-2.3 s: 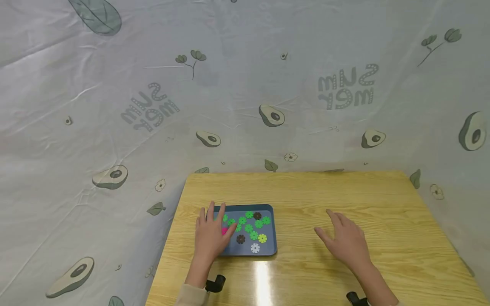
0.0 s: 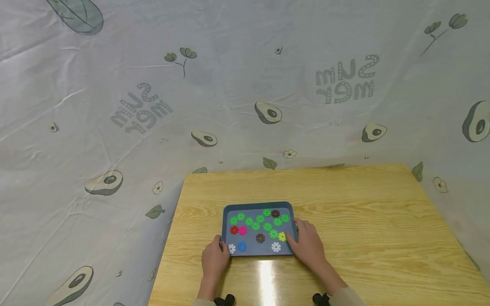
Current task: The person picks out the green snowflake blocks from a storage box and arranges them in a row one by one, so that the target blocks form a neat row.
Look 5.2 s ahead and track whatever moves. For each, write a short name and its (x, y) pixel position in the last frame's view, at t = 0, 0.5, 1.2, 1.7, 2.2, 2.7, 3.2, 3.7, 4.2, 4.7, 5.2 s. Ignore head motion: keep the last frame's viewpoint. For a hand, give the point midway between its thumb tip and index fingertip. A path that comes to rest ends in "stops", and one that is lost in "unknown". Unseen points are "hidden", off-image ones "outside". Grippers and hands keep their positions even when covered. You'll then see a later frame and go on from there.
green snowflake block: (273, 234) (273, 234) (271, 224) (291, 207) (300, 215) (301, 216) stops
green snowflake block: (267, 227) (267, 227) (267, 227) (267, 227) (267, 227) (267, 227) (267, 227) (267, 227) (263, 224) (264, 224) (268, 212)
right hand: (293, 226) (279, 233) (276, 226) (298, 207) (307, 215) (307, 216) (298, 212) (273, 223) (272, 226) (270, 225) (276, 214)

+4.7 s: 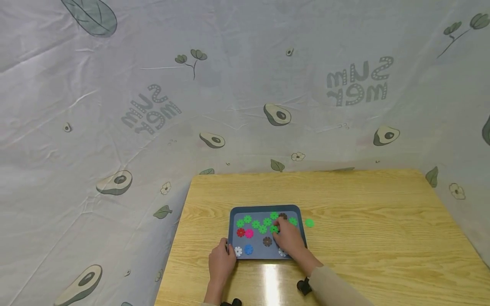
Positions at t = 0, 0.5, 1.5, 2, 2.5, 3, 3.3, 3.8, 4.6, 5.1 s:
green snowflake block: (275, 229) (279, 218) (320, 219) (319, 222) stops
green snowflake block: (263, 229) (263, 229) (263, 229) (263, 229) (263, 229) (263, 229) (263, 229) (263, 229) (287, 208) (328, 215)
right hand: (278, 228) (284, 218) (324, 217) (325, 221) (318, 216) (284, 217) (268, 226) (266, 229) (292, 207) (332, 213)

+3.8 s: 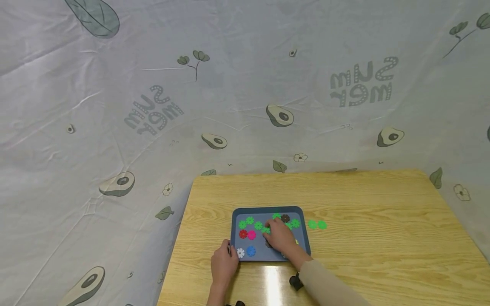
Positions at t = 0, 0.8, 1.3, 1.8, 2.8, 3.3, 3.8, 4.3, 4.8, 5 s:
green snowflake block: (266, 230) (290, 209) (331, 216) (331, 223) stops
green snowflake block: (270, 223) (270, 223) (270, 223) (270, 223) (270, 223) (270, 223) (270, 222) (273, 219) (293, 208) (311, 206)
right hand: (269, 230) (295, 208) (335, 214) (337, 222) (295, 213) (274, 221) (274, 222) (276, 220) (296, 208) (312, 206)

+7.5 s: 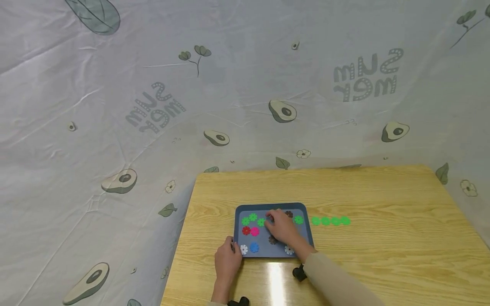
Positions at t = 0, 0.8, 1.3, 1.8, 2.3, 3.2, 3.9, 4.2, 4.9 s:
green snowflake block: (261, 222) (262, 224) (264, 220) (286, 207) (326, 204) (356, 216) hidden hidden (355, 219)
right hand: (270, 219) (266, 224) (269, 220) (292, 206) (331, 203) (361, 216) (355, 212) (333, 205) (274, 210)

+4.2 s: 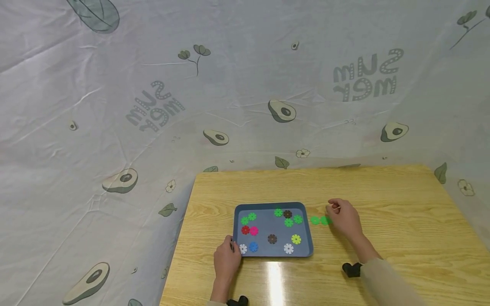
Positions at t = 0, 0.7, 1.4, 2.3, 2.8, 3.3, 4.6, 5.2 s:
green snowflake block: (252, 217) (252, 217) (252, 216) (259, 212) (284, 195) (328, 193) (361, 216) (364, 217)
right hand: (332, 204) (274, 210) (257, 215) (263, 212) (287, 195) (331, 192) (368, 213) (323, 200)

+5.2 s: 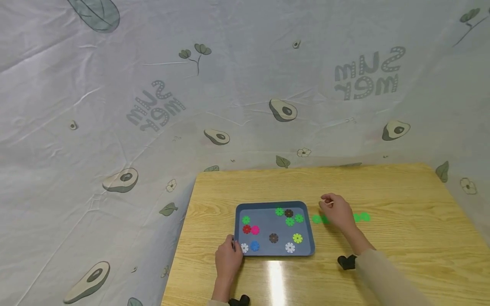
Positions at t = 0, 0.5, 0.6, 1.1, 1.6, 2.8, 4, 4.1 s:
green snowflake block: (246, 219) (246, 219) (246, 219) (246, 219) (247, 219) (255, 213) (353, 202) (361, 205)
right hand: (325, 200) (275, 206) (269, 208) (252, 216) (251, 220) (260, 211) (358, 200) (367, 203)

